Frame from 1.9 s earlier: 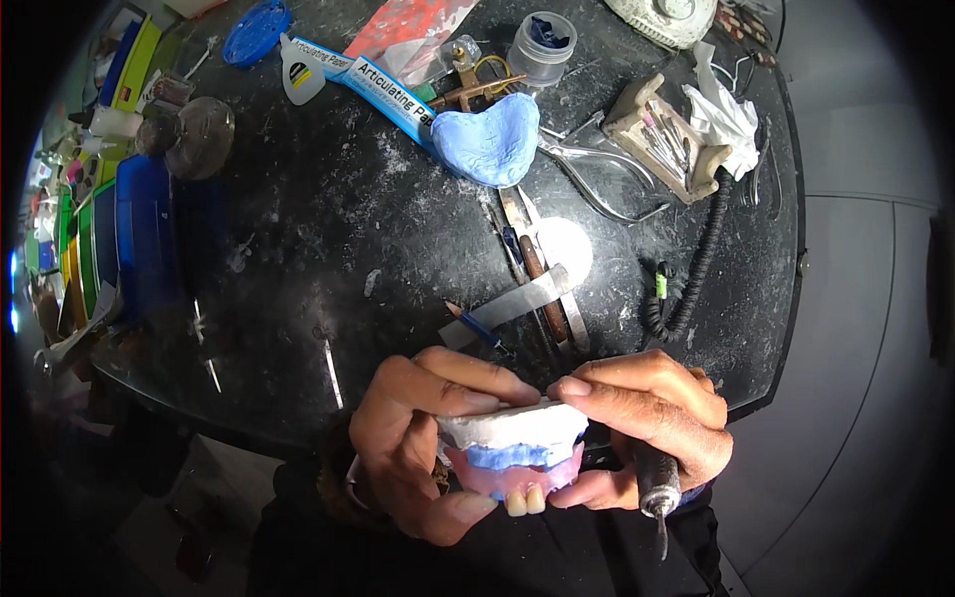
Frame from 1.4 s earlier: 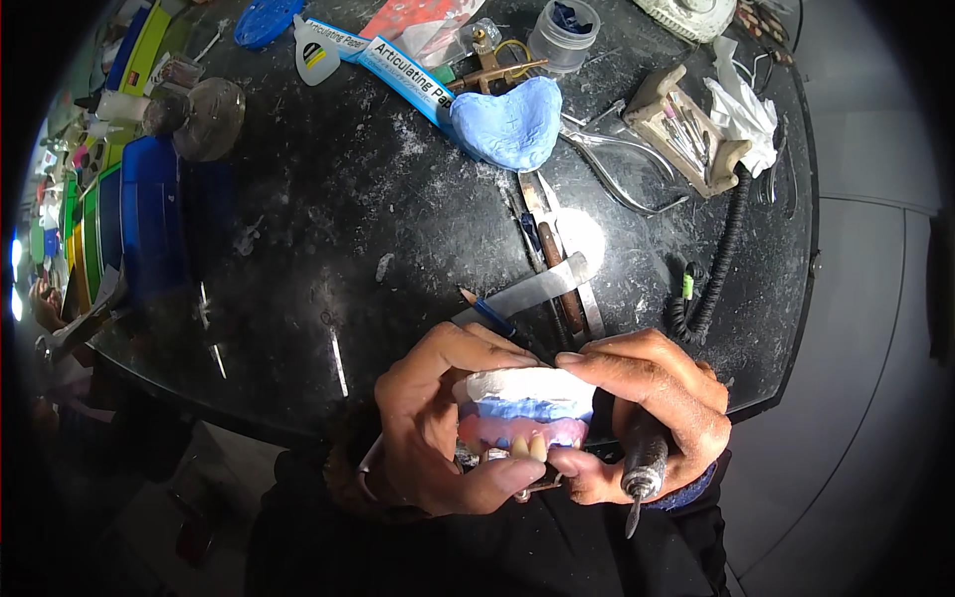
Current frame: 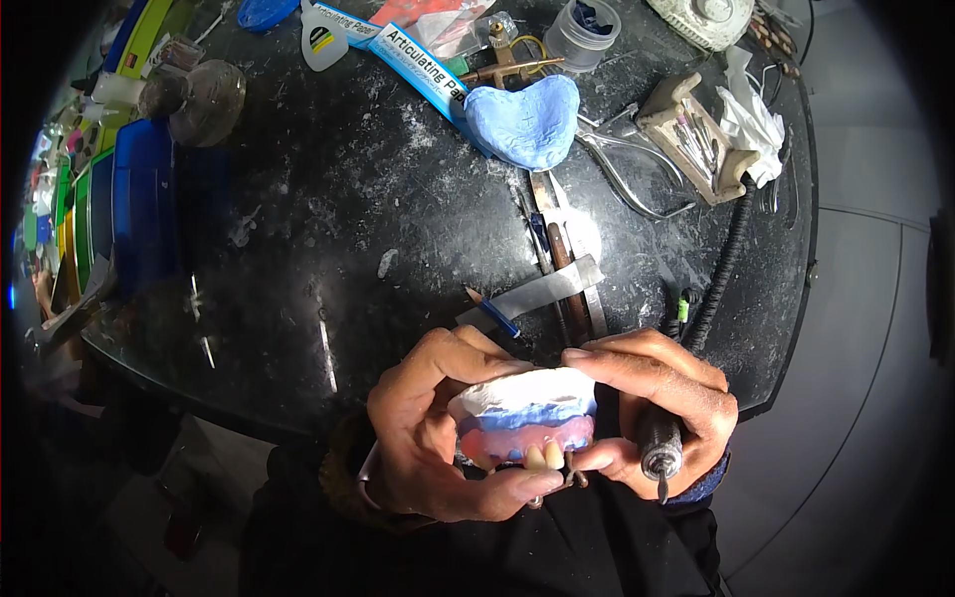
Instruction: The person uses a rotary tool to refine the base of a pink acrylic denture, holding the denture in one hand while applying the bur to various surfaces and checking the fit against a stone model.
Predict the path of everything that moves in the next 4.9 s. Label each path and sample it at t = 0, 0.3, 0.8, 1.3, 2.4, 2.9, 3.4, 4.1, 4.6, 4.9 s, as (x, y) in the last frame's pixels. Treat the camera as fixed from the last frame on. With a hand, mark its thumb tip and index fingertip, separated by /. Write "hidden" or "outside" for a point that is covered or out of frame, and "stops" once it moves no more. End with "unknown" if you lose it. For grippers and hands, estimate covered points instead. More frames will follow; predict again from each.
pink acrylic denture: (528, 443) (534, 467) (565, 513) (602, 503) (544, 406) (455, 395) (490, 331) hidden hidden hidden
white and blue stone model on metal hinge: (525, 401) (528, 423) (556, 438) (543, 427) (492, 353) (406, 331) (404, 322) (432, 339) (413, 342) (417, 341)
rotary handpiece with bur: (660, 443) (657, 449) (671, 486) (677, 489) (776, 385) (700, 105) (733, 140) stops
short blue pencil: (494, 313) (494, 313) (494, 313) (494, 313) hidden hidden hidden (623, 503) (582, 486) (574, 492)
left hand: (543, 475)/(517, 372) (550, 491)/(524, 376) (587, 497)/(570, 429) (572, 475)/(571, 492) (521, 419)/(497, 375) (472, 389)/(408, 311) (467, 379)/(400, 353) (502, 403)/(427, 426) (487, 387)/(416, 412) (476, 388)/(419, 416)
right hand: (560, 455)/(578, 352) (558, 477)/(581, 363) (579, 488)/(600, 412) (588, 475)/(601, 424) (809, 425)/(856, 305) (697, 88)/(712, 78) (551, 330)/(563, 306) (642, 567)/(695, 520) (595, 579)/(642, 524) (581, 585)/(630, 527)

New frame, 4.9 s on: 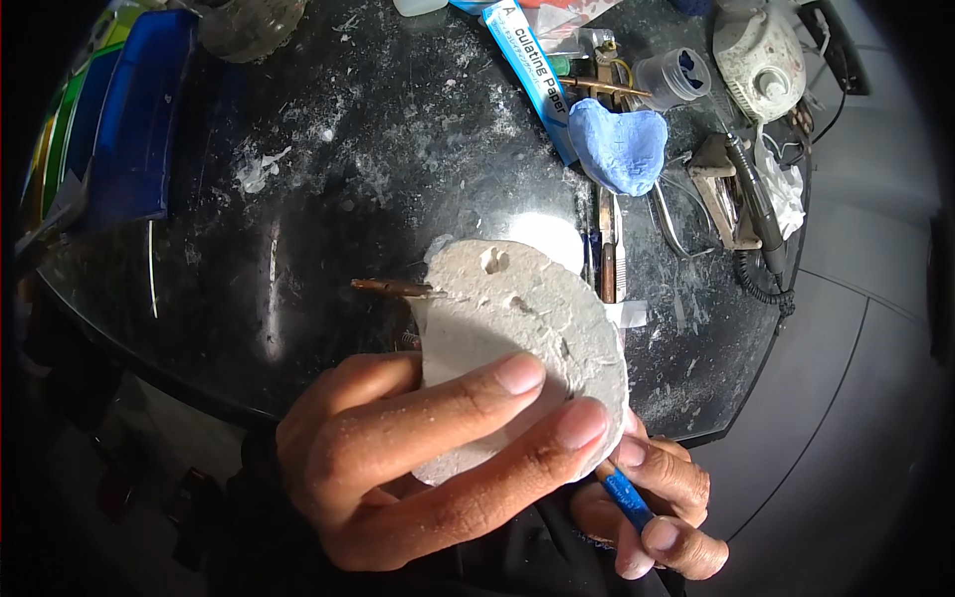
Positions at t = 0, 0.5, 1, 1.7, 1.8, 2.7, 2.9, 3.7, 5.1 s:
pink acrylic denture: hidden hidden (615, 366) (591, 350) (585, 342) (606, 403) (569, 441) (648, 576) (634, 520)
white and blue stone model on metal hinge: (521, 351) (520, 351) (511, 356) (499, 382) (495, 378) (517, 375) (556, 390) (470, 330) (393, 294)
rotary handpiece with bur: (757, 199) (757, 199) (757, 199) (757, 199) (757, 199) (757, 199) (757, 199) (757, 199) (736, 183)
short blue pencil: (627, 497) (618, 499) (636, 497) (636, 493) (628, 488) (676, 276) (680, 299) stops
left hand: (564, 401)/(552, 437) (604, 425)/(589, 409) (566, 415)/(572, 422) (537, 427)/(551, 474) (552, 418)/(563, 461) (556, 435)/(539, 431) (577, 461)/(551, 347) (510, 363)/(507, 273) (576, 541)/outside
right hand: (633, 579)/(677, 524) (619, 575)/(665, 525) (644, 563)/(695, 515) (626, 535)/(682, 518) (627, 535)/(679, 518) (683, 307)/(698, 285) (616, 393)/(676, 332) (618, 542)/(714, 517) (733, 202)/(758, 160)

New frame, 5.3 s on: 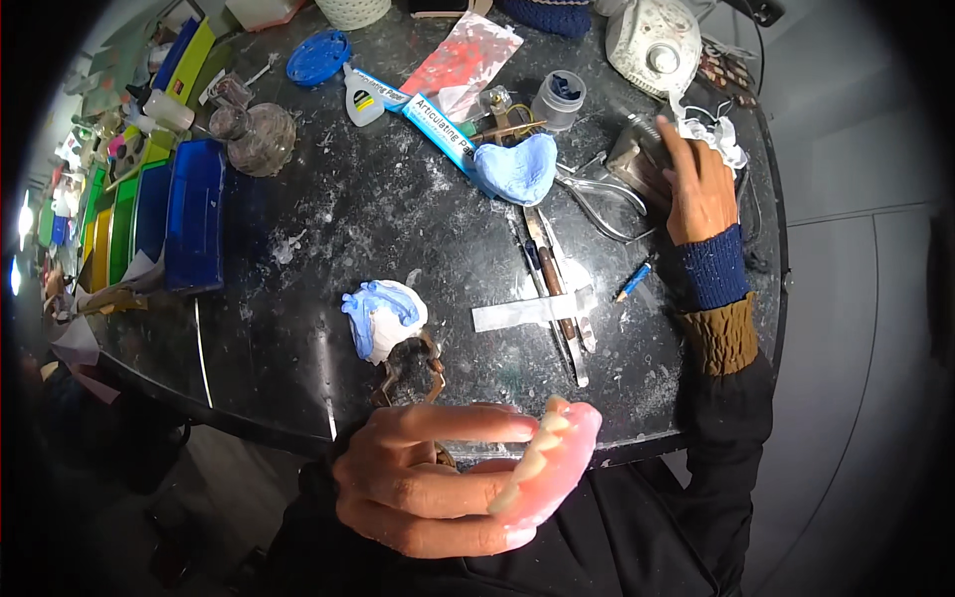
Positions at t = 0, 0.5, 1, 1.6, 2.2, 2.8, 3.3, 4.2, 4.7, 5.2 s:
pink acrylic denture: (552, 460) (534, 406) (510, 425) (505, 438) (507, 440) (509, 438) (508, 439) (537, 441) (528, 446) (507, 415)
rotary handpiece with bur: (657, 152) (667, 377) (663, 390) (645, 377) (642, 395) (631, 402) (632, 397) (658, 393) (648, 401) (728, 317)
left hand: (528, 486)/(514, 520) (546, 475)/(548, 469) (539, 451)/(551, 390) (536, 447)/(508, 381) (549, 435)/(509, 382) (537, 429)/(502, 378) (542, 436)/(512, 377) (539, 417)/(541, 384) (529, 414)/(532, 388) (538, 421)/(538, 370)
right hand: (678, 167)/(662, 118) (593, 419)/(569, 350) (586, 427)/(653, 337) (561, 408)/(697, 351) (565, 403)/(697, 364) (564, 404)/(692, 379) (559, 408)/(695, 382) (587, 416)/(709, 360) (584, 411)/(701, 348) (644, 356)/(741, 283)

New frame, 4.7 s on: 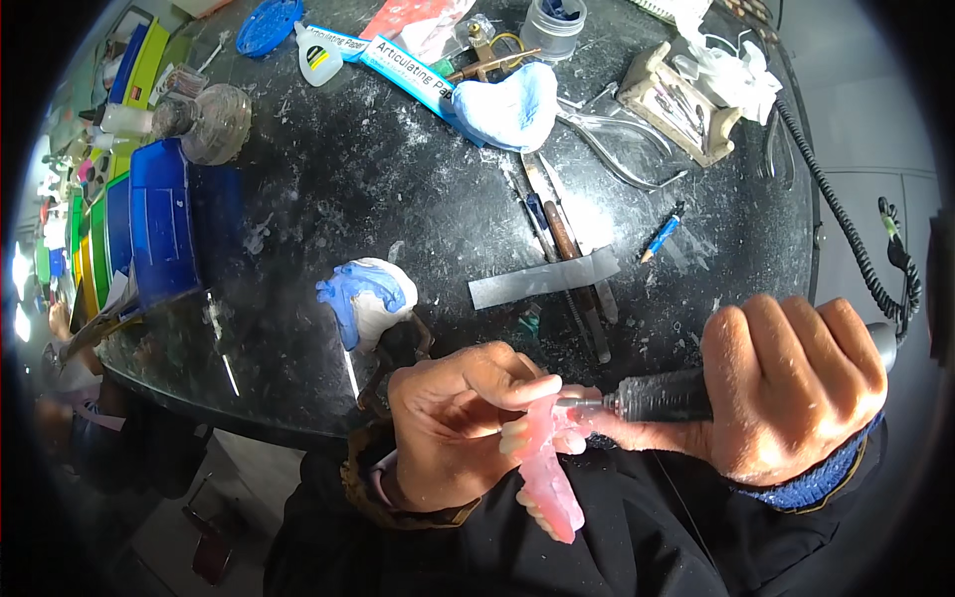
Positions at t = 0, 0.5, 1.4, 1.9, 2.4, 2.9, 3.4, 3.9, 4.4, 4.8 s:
pink acrylic denture: (545, 460) (519, 426) (552, 458) (537, 458) (526, 460) (522, 459) (524, 462) (531, 473) (540, 474) (561, 421)
rotary handpiece with bur: (686, 394) (794, 304) (713, 409) (659, 420) (660, 443) (642, 443) (641, 448) (652, 448) (719, 429) (704, 412)
left hand: (547, 419)/(551, 389) (557, 432)/(558, 370) (551, 462)/(563, 405) (541, 463)/(517, 394) (533, 468)/(496, 399) (534, 465)/(496, 399) (540, 471)/(500, 405) (532, 462)/(512, 415) (544, 454)/(524, 426) (561, 447)/(550, 465)
right hand: (613, 409)/(757, 341) (692, 353)/(814, 268) (630, 450)/(766, 360) (594, 412)/(760, 391) (579, 441)/(746, 414) (635, 397)/(740, 414) (546, 500)/(736, 430) (697, 432)/(746, 413) (670, 424)/(776, 375) (634, 507)/(685, 404)

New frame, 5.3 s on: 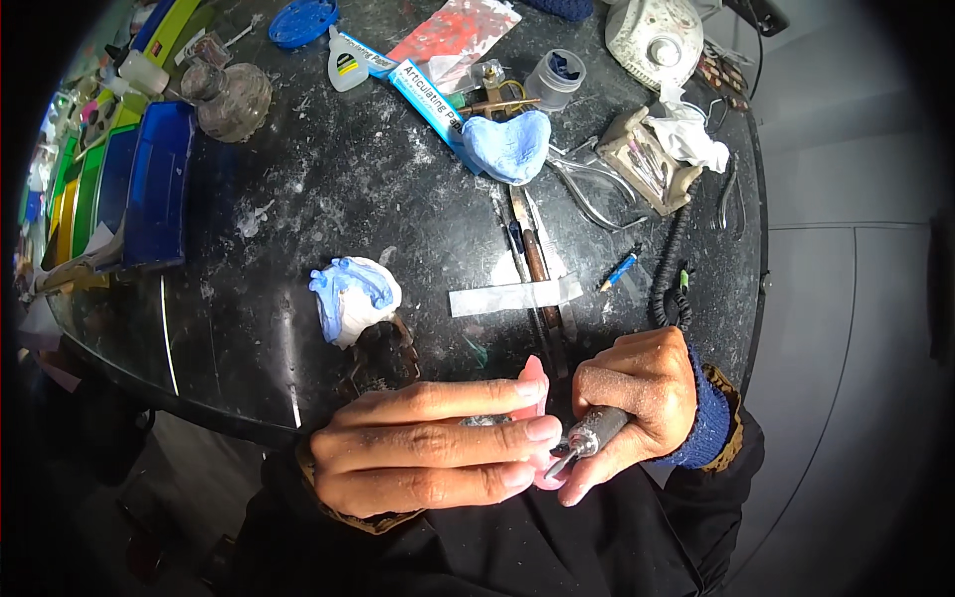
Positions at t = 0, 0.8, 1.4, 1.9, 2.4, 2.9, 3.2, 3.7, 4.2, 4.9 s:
pink acrylic denture: (534, 415) (521, 406) (543, 392) (542, 417) (535, 423) (540, 424) (535, 420) (536, 418) (536, 387) (524, 407)
rotary handpiece with bur: (598, 430) (656, 456) (679, 426) (645, 440) (628, 444) (634, 448) (622, 446) (620, 426) (625, 408) (621, 420)
left hand: (528, 459)/(518, 460) (520, 434)/(522, 412) (522, 472)/(512, 456) (540, 457)/(543, 473) (551, 475)/(575, 466) (535, 443)/(523, 477) (534, 421)/(508, 462) (523, 434)/(498, 444) (502, 425)/(494, 442) (516, 426)/(500, 448)
right hand: (563, 498)/(591, 406) (581, 442)/(563, 406) (591, 495)/(660, 381) (558, 459)/(710, 423) (546, 445)/(705, 442) (552, 468)/(694, 426) (552, 469)/(677, 417) (539, 452)/(645, 407) (547, 428)/(664, 396) (540, 455)/(657, 399)

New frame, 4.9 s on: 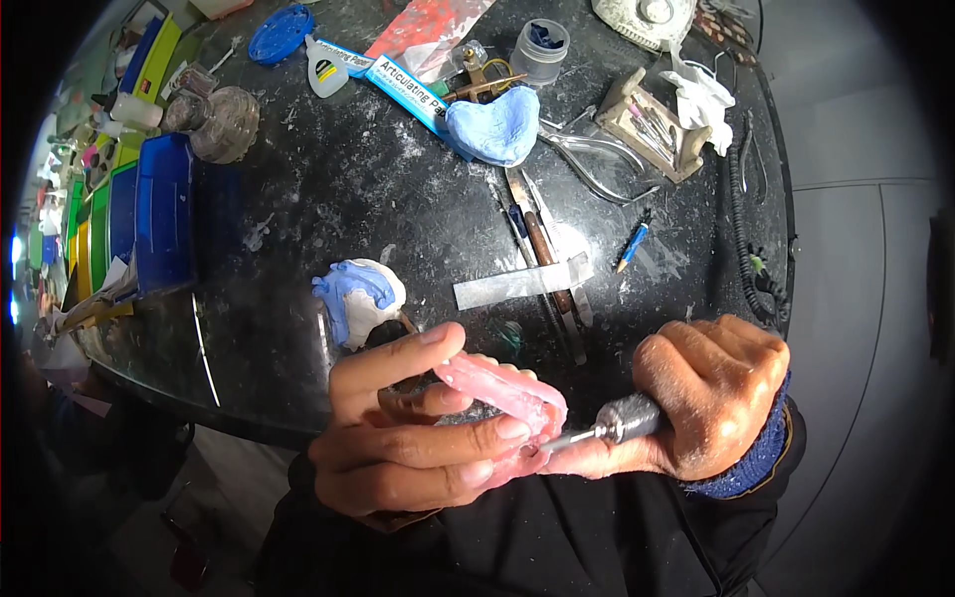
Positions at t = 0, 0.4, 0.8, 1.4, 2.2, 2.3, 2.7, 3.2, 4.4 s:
pink acrylic denture: (522, 409) (526, 403) (533, 421) (538, 412) (553, 422) (550, 427) (532, 439) (537, 401) (497, 396)
rotary handpiece with bur: (633, 416) (609, 432) (664, 410) (646, 416) (654, 424) (654, 417) (633, 438) (617, 438) (617, 412)
left hand: (519, 428)/(491, 455) (531, 421)/(472, 437) (527, 458)/(460, 395) (489, 429)/(494, 479) (517, 443)/(515, 467) (534, 421)/(514, 470) (540, 424)/(501, 475) (514, 436)/(476, 458) (516, 448)/(492, 445)
right hand: (548, 455)/(673, 392) (530, 458)/(642, 398) (554, 471)/(676, 384) (560, 468)/(684, 399) (567, 461)/(699, 402) (566, 460)/(698, 400) (557, 472)/(660, 400) (539, 485)/(640, 403) (532, 457)/(644, 398)

